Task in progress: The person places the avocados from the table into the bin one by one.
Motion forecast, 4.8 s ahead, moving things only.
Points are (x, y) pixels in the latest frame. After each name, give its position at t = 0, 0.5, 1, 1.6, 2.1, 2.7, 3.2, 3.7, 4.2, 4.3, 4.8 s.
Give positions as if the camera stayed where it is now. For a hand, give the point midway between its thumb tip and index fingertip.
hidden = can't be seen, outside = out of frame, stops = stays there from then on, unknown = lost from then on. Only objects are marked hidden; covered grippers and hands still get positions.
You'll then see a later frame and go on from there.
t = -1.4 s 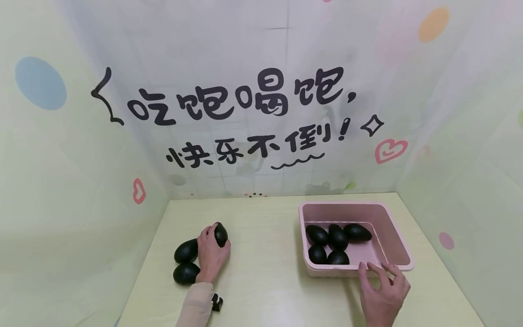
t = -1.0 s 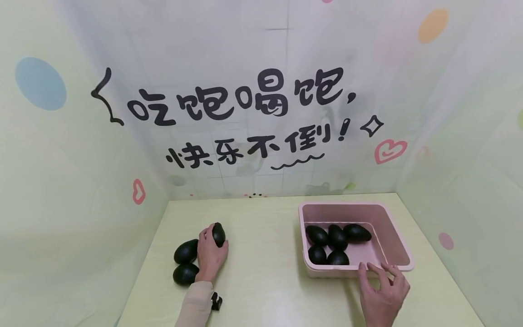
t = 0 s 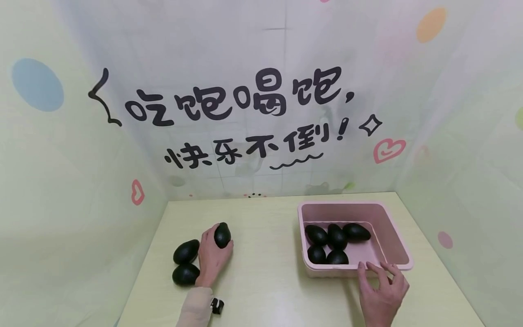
dark green avocado: (221, 235) (225, 235) (229, 239) (235, 240) (238, 241) (244, 241) (249, 241) (251, 236) (255, 233) (256, 232) (266, 228)
left hand: (218, 231) (221, 232) (226, 234) (233, 236) (237, 237) (243, 238) (247, 237) (251, 234) (255, 231) (256, 230) (265, 225)

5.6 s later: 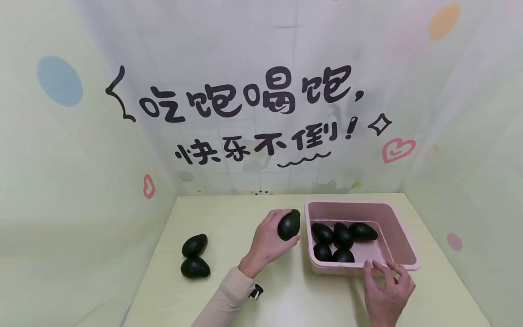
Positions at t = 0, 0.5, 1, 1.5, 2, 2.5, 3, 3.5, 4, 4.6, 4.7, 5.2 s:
dark green avocado: (288, 225) (303, 225) (317, 224) (322, 221) (328, 220) (331, 220) (338, 237) stops
left hand: (287, 223) (302, 223) (315, 222) (321, 219) (326, 219) (329, 221) (326, 215) (319, 213) (314, 217) (308, 222) (307, 223) (297, 228)

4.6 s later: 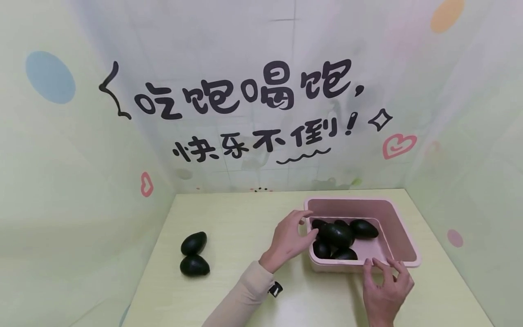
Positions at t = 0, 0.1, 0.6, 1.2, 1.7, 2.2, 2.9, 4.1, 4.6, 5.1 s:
left hand: (307, 220) (306, 221) (296, 226) (285, 231) (274, 235) (258, 240) (241, 248) (202, 257) (188, 261) (189, 262)

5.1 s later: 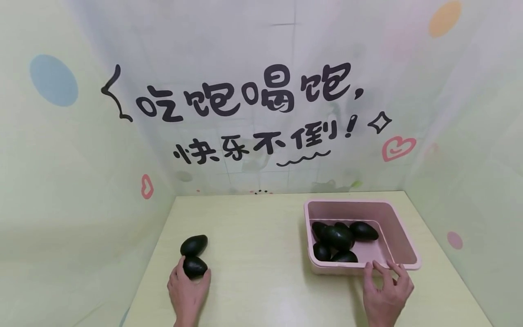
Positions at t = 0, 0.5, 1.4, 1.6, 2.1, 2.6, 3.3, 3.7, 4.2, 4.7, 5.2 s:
dark green avocado: (195, 267) (193, 268) (202, 261) (200, 261) (209, 260) (221, 257) (239, 252) (250, 247) (262, 237) (277, 230) (292, 222)
left hand: (189, 264) (187, 264) (199, 256) (197, 256) (205, 255) (217, 254) (236, 248) (248, 244) (261, 236) (276, 228) (291, 222)

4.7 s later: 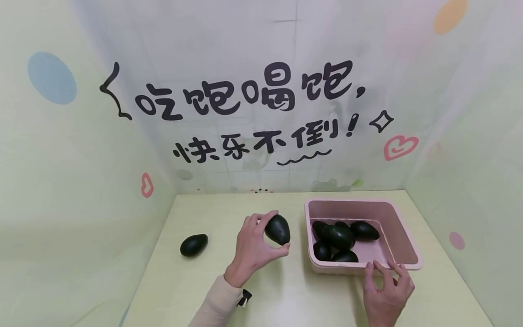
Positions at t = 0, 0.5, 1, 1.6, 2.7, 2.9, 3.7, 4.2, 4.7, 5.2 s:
dark green avocado: (277, 230) (292, 222) (309, 221) (321, 226) (321, 237) stops
left hand: (276, 228) (291, 222) (310, 221) (321, 226) (318, 217) (314, 214) (299, 218) (282, 219) (258, 218) (241, 225)

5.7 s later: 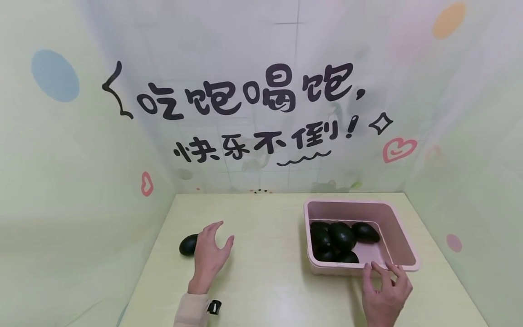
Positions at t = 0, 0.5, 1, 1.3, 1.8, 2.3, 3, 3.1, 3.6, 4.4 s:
dark green avocado: (193, 244) (193, 244) (195, 242) (194, 243) (193, 243) (194, 243) (204, 237) (204, 237) (208, 236) (222, 232)
left hand: (221, 229) (201, 233) (191, 240) (187, 241) (186, 242) (188, 241) (199, 234) (200, 233) (203, 232) (218, 228)

